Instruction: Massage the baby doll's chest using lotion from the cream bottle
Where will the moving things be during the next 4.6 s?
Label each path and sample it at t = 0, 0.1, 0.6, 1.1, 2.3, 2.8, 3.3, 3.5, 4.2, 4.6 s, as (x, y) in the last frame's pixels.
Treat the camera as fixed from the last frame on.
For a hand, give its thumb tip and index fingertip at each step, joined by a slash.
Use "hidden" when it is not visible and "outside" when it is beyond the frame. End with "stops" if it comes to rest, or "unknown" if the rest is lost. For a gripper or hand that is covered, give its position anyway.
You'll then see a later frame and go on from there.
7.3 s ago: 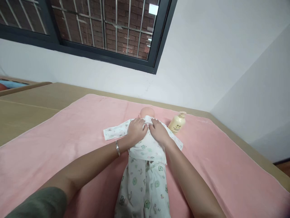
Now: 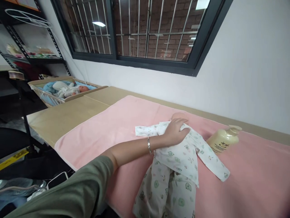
left hand: (190, 127)/(192, 121) (203, 122)/(209, 123) (213, 116)/(217, 124) (210, 115)/(218, 125) (190, 108)/(205, 108) (203, 126)/(198, 108) (175, 109)/(187, 87) (196, 130)/(198, 97) (183, 156)/(171, 99) (151, 94)/(172, 85)

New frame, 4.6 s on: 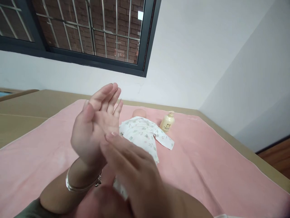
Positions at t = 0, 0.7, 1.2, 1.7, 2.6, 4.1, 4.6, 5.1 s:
baby doll in white patterned pajamas: (141, 140) (138, 150) (139, 151) stops
left hand: (92, 96)/(114, 86) (134, 116)/(137, 118) (132, 117)/(136, 118) (135, 120)/(137, 119) (139, 125)/(138, 120) stops
right hand: (91, 194)/(93, 140) (136, 125)/(132, 120) (136, 127)/(134, 121) (138, 124)/(137, 120) (141, 121)/(145, 119) (143, 125)/(143, 125) (142, 124)/(144, 124) (142, 122)/(143, 123)

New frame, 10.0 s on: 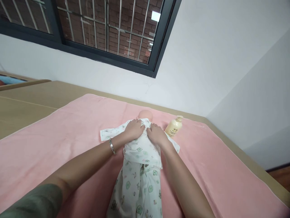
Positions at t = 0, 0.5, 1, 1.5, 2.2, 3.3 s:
left hand: (143, 125)/(142, 125) (142, 125)/(142, 124) (141, 124)/(142, 120) (141, 125)/(143, 121) (142, 123)/(144, 120) (158, 118)/(163, 122)
right hand: (148, 127)/(148, 127) (148, 128)/(149, 128) (151, 122)/(152, 116) (146, 125)/(145, 120) (146, 126)/(144, 121) (177, 122)/(174, 115)

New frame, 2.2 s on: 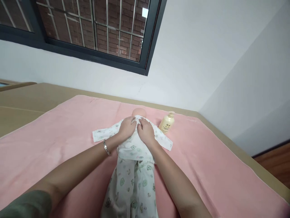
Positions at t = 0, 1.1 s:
left hand: (135, 121)/(137, 117) (150, 114)/(156, 118)
right hand: (139, 124)/(138, 119) (170, 117)/(166, 110)

